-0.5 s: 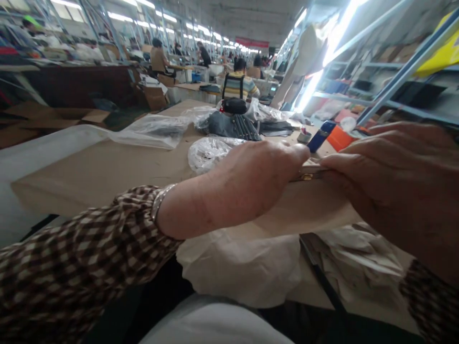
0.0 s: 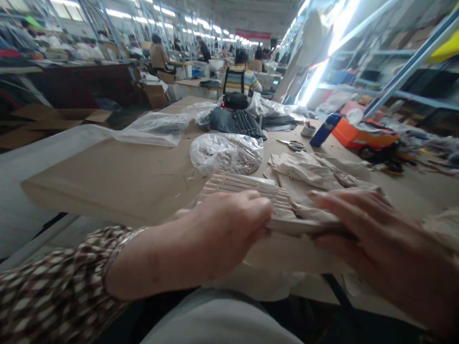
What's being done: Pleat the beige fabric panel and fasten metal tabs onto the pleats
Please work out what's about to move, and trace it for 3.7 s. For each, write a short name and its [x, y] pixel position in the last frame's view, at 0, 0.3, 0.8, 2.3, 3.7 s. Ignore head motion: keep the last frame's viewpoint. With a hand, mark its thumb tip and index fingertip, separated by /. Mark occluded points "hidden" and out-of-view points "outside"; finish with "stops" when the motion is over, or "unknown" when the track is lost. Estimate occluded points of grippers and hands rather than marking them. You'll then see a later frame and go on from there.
beige fabric panel with zipper: [294, 250] [264, 281] [247, 252] [251, 237] hidden
beige fabric panel with zipper: hidden hidden hidden [319, 189] [251, 270]
left hand: [262, 230]/[261, 235] [249, 249]/[235, 253] [237, 212]/[230, 213] [241, 227]/[251, 212] [235, 214]/[223, 223]
right hand: [324, 243]/[312, 219] [301, 260]/[299, 263] [266, 217]/[270, 222] [301, 178]/[302, 176] [281, 223]/[290, 230]

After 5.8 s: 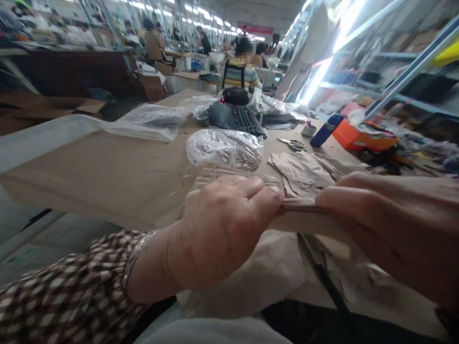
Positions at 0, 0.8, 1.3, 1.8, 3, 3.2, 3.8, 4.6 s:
beige fabric panel with zipper: [308, 222] [245, 263] [252, 255] [252, 255] [252, 255] [252, 255] [252, 255] hidden
beige fabric panel with zipper: hidden hidden [311, 174] [312, 164] [346, 134] [340, 144] [314, 276] [237, 265]
left hand: [273, 210]/[276, 205] [225, 214]/[222, 217] [233, 238]/[248, 230] [232, 239]/[249, 232] [242, 236]/[249, 235] unknown

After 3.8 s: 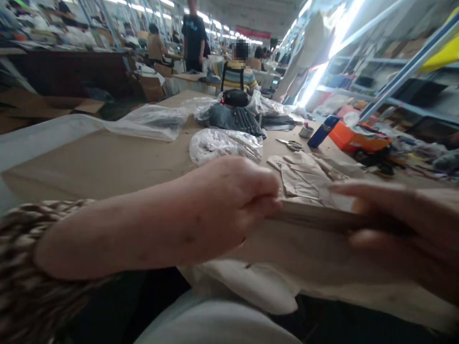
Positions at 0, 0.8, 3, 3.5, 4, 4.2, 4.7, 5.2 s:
beige fabric panel with zipper: [316, 247] [241, 258] [256, 260] [256, 260] hidden hidden hidden hidden
beige fabric panel with zipper: hidden hidden [369, 231] [387, 227] [396, 231] [429, 226] hidden hidden
left hand: [268, 200]/[252, 216] [225, 215]/[223, 219] [235, 250]/[251, 240] [312, 200]/[335, 195] [331, 177]/[338, 164] [357, 182]/[343, 160] [362, 195]/[372, 180] [279, 232]/[257, 256]
right hand: [353, 235]/[325, 191] [264, 221]/[270, 224] [391, 209]/[365, 211] [416, 181]/[370, 179] [427, 224]/[412, 204] [374, 220]/[352, 202] [366, 204]/[362, 211] [369, 279]/[345, 259]

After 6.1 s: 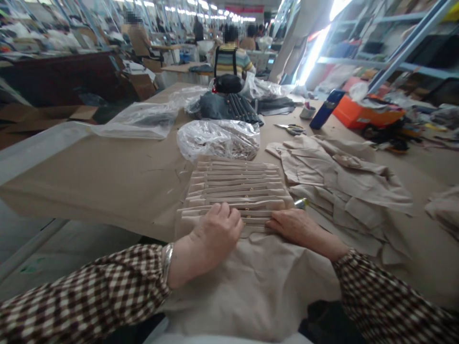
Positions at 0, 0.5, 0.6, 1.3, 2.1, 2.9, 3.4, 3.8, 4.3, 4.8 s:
beige fabric panel with zipper: [247, 279] [268, 271] [273, 282] [273, 282] [273, 282] hidden hidden hidden hidden hidden
beige fabric panel with zipper: hidden hidden hidden [344, 216] [322, 200] [235, 273] [224, 264] [234, 273] [240, 275] [241, 274]
left hand: [230, 229]/[232, 229] [225, 254]/[243, 244] [224, 256]/[244, 245] [235, 257]/[247, 242] [305, 233]/[311, 236] [225, 233]/[215, 241] [222, 224]/[214, 231] [222, 229]/[213, 239] [221, 232]/[215, 238] [215, 229]/[216, 234]
right hand: [266, 222]/[274, 225] [286, 266]/[282, 269] [309, 222]/[305, 227] [320, 212]/[316, 214] [348, 183]/[332, 179] [273, 232]/[271, 240] [252, 258]/[249, 238] [282, 309]/[283, 325] [262, 239]/[258, 234] [264, 226]/[265, 230]

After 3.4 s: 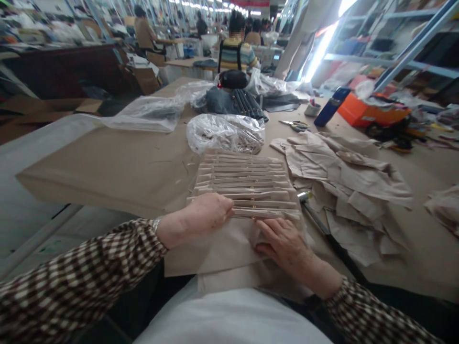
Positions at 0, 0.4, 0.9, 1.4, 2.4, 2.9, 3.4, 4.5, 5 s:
beige fabric panel with zipper: [233, 247] [245, 252] [248, 257] [248, 257] [260, 234] [277, 224] stops
beige fabric panel with zipper: hidden hidden hidden hidden [371, 151] [363, 158] [351, 173] [290, 196] [318, 186]
left hand: [231, 211]/[223, 218] [231, 216]/[223, 225] [229, 220]/[224, 225] [224, 217]/[224, 222] [247, 231]/[260, 222] unknown
right hand: [258, 245]/[255, 226] [288, 285]/[288, 298] [268, 227]/[264, 223] [269, 216]/[271, 220] [269, 246]/[266, 235] [375, 162]/[376, 157] [370, 164]/[361, 157] [297, 201]/[292, 203] [327, 185]/[320, 190]

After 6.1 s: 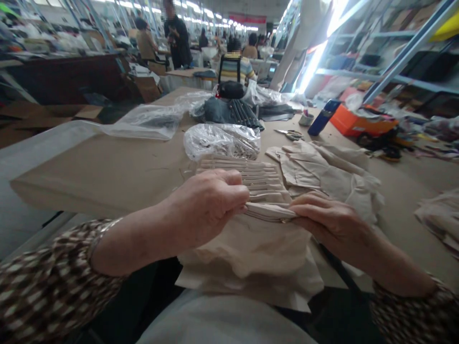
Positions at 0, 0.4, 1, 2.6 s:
beige fabric panel with zipper: [258, 244] hidden [245, 267] [268, 257]
left hand: [241, 205]/[231, 219] [261, 244]/[243, 266] [230, 237]/[220, 243] [241, 253]/[255, 243]

